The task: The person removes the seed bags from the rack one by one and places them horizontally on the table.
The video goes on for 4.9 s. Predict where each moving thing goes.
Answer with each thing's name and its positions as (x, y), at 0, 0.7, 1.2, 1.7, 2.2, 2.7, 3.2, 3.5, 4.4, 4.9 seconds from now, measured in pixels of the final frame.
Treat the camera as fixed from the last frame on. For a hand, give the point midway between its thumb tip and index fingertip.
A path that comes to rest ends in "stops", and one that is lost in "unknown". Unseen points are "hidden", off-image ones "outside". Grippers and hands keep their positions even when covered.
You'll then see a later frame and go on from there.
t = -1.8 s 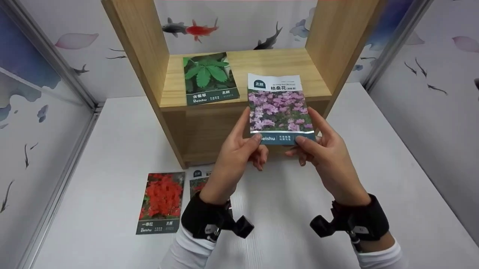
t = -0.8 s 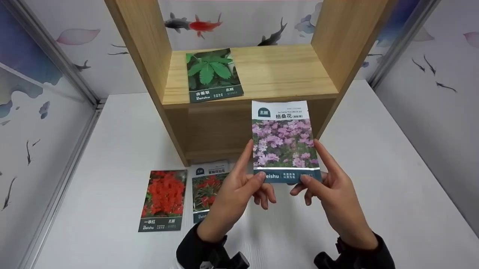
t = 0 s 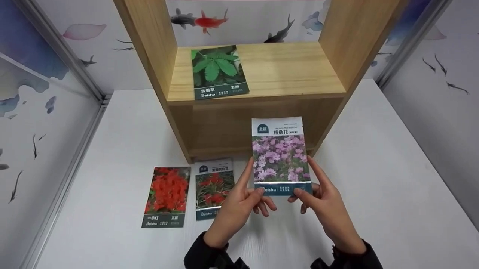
seed bag with pink-purple flowers: (280, 157) (270, 170) (266, 177) (263, 183) stops
left hand: (261, 172) (254, 186) (252, 195) stops
right hand: (304, 173) (291, 185) (287, 191) (282, 197) (281, 198) stops

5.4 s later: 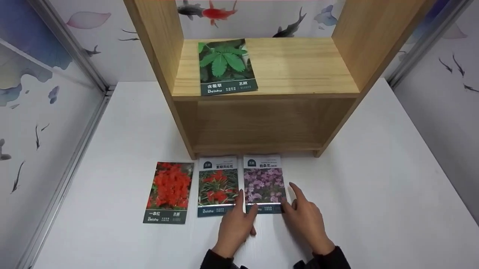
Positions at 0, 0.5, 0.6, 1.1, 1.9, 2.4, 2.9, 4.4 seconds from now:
left hand: (253, 196) (252, 195) (251, 193) (236, 177) (215, 147) (201, 116) (198, 101) (206, 78)
right hand: (290, 193) (296, 180) (296, 178) (295, 167) (293, 132) (283, 107) (277, 93) (252, 79)

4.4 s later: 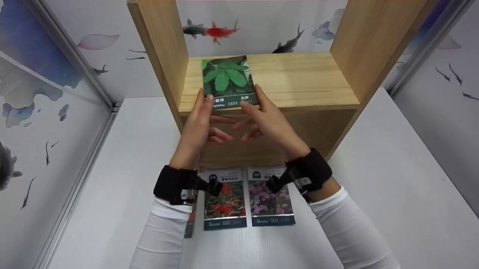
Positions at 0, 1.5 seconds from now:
seed bag with green leaves: (229, 82) (240, 98)
left hand: (210, 94) (220, 111)
right hand: (254, 93) (270, 107)

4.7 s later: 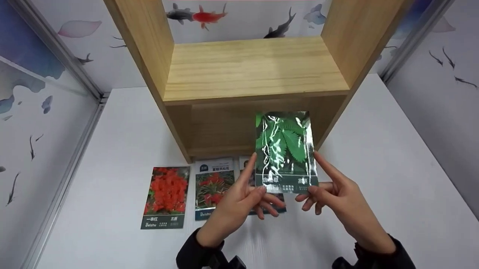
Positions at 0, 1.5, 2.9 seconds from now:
seed bag with green leaves: (285, 152) (300, 180) (307, 185)
left hand: (264, 169) (285, 192) (296, 193)
right hand: (313, 170) (323, 195) (329, 200)

